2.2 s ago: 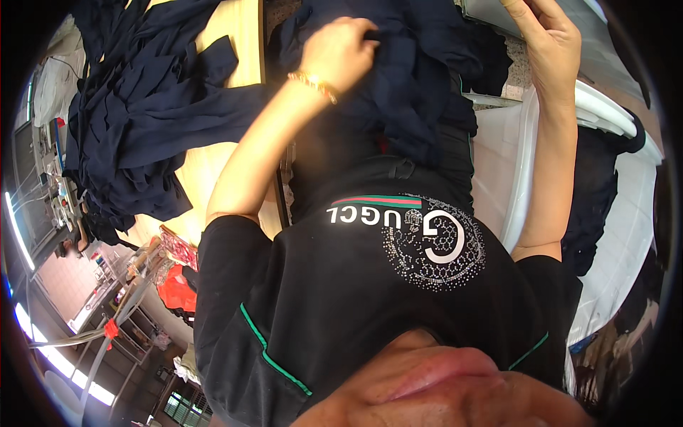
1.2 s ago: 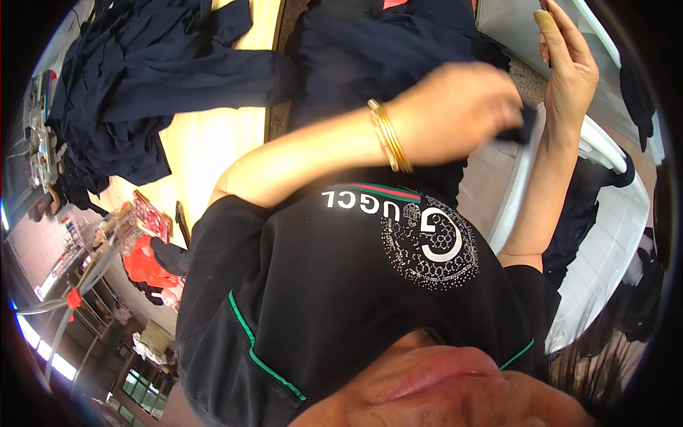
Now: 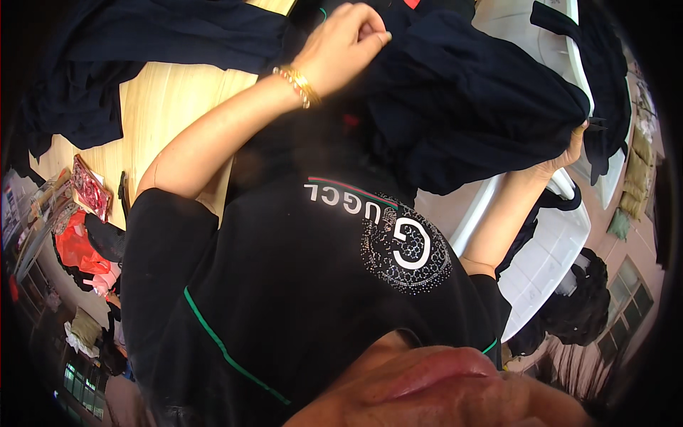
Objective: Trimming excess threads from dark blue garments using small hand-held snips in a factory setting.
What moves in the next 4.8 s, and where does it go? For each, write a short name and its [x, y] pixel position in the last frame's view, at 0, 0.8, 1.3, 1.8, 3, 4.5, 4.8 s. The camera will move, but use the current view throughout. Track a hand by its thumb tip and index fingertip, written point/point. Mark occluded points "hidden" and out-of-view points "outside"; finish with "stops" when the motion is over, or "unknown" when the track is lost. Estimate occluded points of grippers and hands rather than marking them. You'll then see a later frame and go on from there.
small black thread snips: [593, 125] [553, 97] [567, 104] hidden [517, 79] [495, 73] [493, 75]
dark blue buttoned garment: [464, 101] [416, 90] [391, 85] [436, 106] [442, 83] [437, 86] [438, 88]
right hand: [581, 123]/[568, 96] [536, 85]/[520, 83] [569, 77]/[550, 74] [558, 71]/[541, 72] [495, 71]/[504, 46] [477, 74]/[483, 44] [480, 75]/[483, 48]

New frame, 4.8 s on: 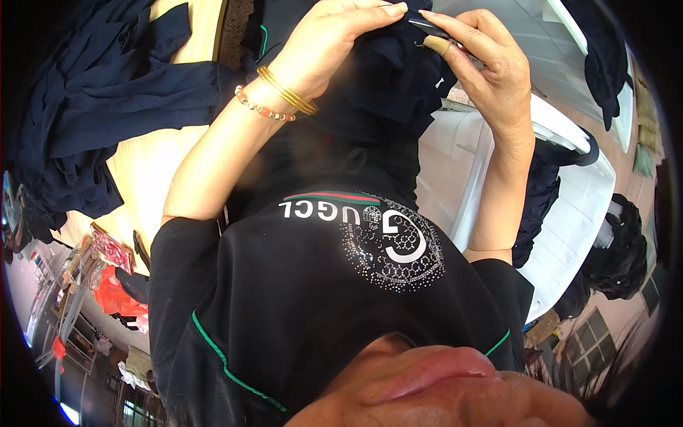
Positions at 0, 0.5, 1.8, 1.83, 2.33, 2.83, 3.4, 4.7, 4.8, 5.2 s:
small black thread snips: [448, 38] [508, 42] [454, 36] [453, 36] [464, 20] [517, 41] [451, 37] hidden hidden hidden
dark blue buttoned garment: [390, 75] [389, 67] [387, 72] [387, 72] [391, 73] [392, 58] [380, 74] [88, 112] stops
left hand: [388, 9]/[406, 18] [391, 17]/[393, 17] [392, 21]/[418, 24] [393, 21]/[418, 24] [402, 26]/[426, 27] [384, 25]/[396, 24] [370, 26]/[388, 14] unknown
right hand: [434, 44]/[424, 12] [483, 26]/[482, 18] [433, 46]/[430, 8] [433, 46]/[429, 8] [439, 39]/[435, 8] [496, 24]/[496, 7] [435, 43]/[438, 4] [531, 13]/outside [525, 21]/[539, 2] [512, 7]/outside

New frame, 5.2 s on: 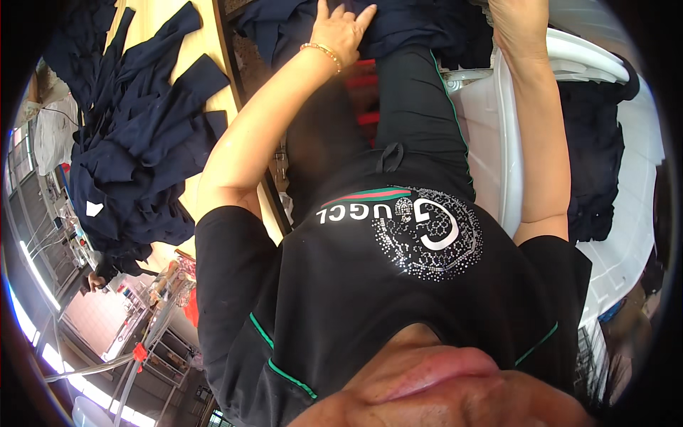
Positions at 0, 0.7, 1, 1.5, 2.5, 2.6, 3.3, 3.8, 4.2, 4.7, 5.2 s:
dark blue buttoned garment: [368, 23] [370, 85] [369, 88] [385, 85] [394, 89] [392, 88] [398, 74] [349, 77] [349, 99] [374, 109] [361, 95]
left hand: [350, 34]/[364, 13] [398, 127]/[418, 126] [365, 19]/[352, 27] [407, 115]/[419, 101] [436, 57]/[428, 55] [452, 67]/[434, 60] [383, 43]/[394, 32] [340, 66]/[357, 39] [354, 74]/[371, 44] [387, 38]/outside [363, 16]/[383, 7]

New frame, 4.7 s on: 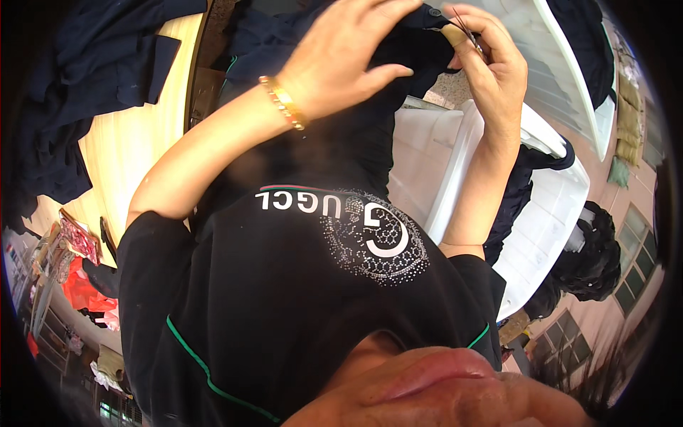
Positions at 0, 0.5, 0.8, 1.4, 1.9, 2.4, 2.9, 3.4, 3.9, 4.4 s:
small black thread snips: [471, 36] [478, 39] [455, 39] [457, 44] [502, 50] [459, 38] [448, 43] [443, 43] [451, 46] [438, 49]
dark blue buttoned garment: [347, 101] [355, 88] [355, 86] [356, 91] [355, 83] [352, 86] [354, 89] [353, 91] stops
left hand: [395, 43]/outside [393, 15]/[410, 17] [380, 16]/[395, 8] [402, 20]/[426, 21] [392, 17]/[408, 15] [390, 12]/[409, 19] [398, 31]/[418, 35] [390, 26]/[404, 32] [389, 26]/[404, 32] [387, 30]/[402, 37]
right hand: [448, 33]/[450, 17] [451, 31]/[459, 8] [429, 46]/[440, 9] [434, 46]/[439, 14] [467, 34]/[474, 28] [431, 43]/[440, 8] [429, 48]/[430, 20] [424, 50]/[423, 21] [430, 50]/[431, 20] [420, 57]/[416, 26]

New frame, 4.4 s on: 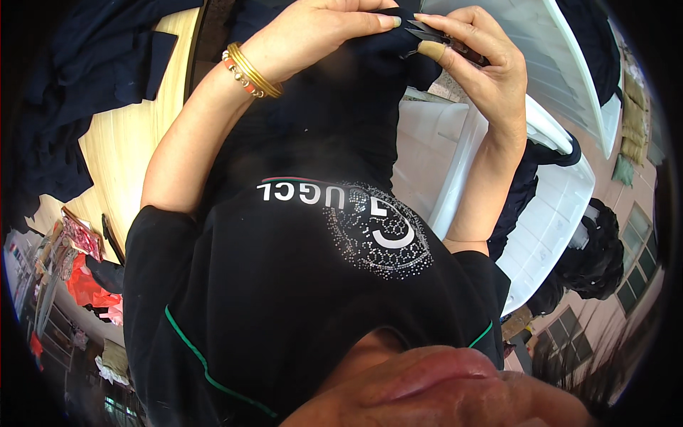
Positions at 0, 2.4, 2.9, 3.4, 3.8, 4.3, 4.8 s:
small black thread snips: [444, 41] [437, 40] [515, 14] [522, 34] [504, 22] hidden hidden
dark blue buttoned garment: [352, 85] [345, 69] [296, 52] [88, 38] [93, 28] stops
left hand: [390, 21]/[406, 28] [384, 34]/[398, 37] unknown
right hand: [425, 49]/[421, 17] [417, 47]/[416, 19] [497, 20]/outside [509, 28]/[513, 9] [495, 29]/[504, 13] outside [547, 187]/[539, 177]

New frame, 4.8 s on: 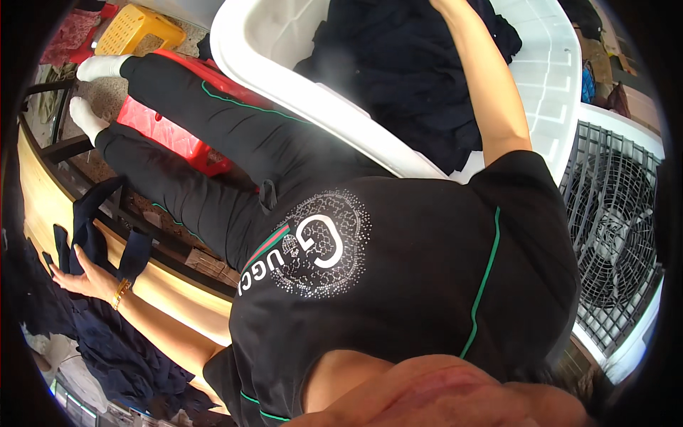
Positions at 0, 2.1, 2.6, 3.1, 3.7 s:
bunch of dark blue garments: [411, 69] [481, 76] [253, 63] [142, 55] [162, 115]
left hand: [74, 243]/[50, 262] [471, 115]/outside outside [249, 115]/[249, 115] [140, 247]/[141, 224]

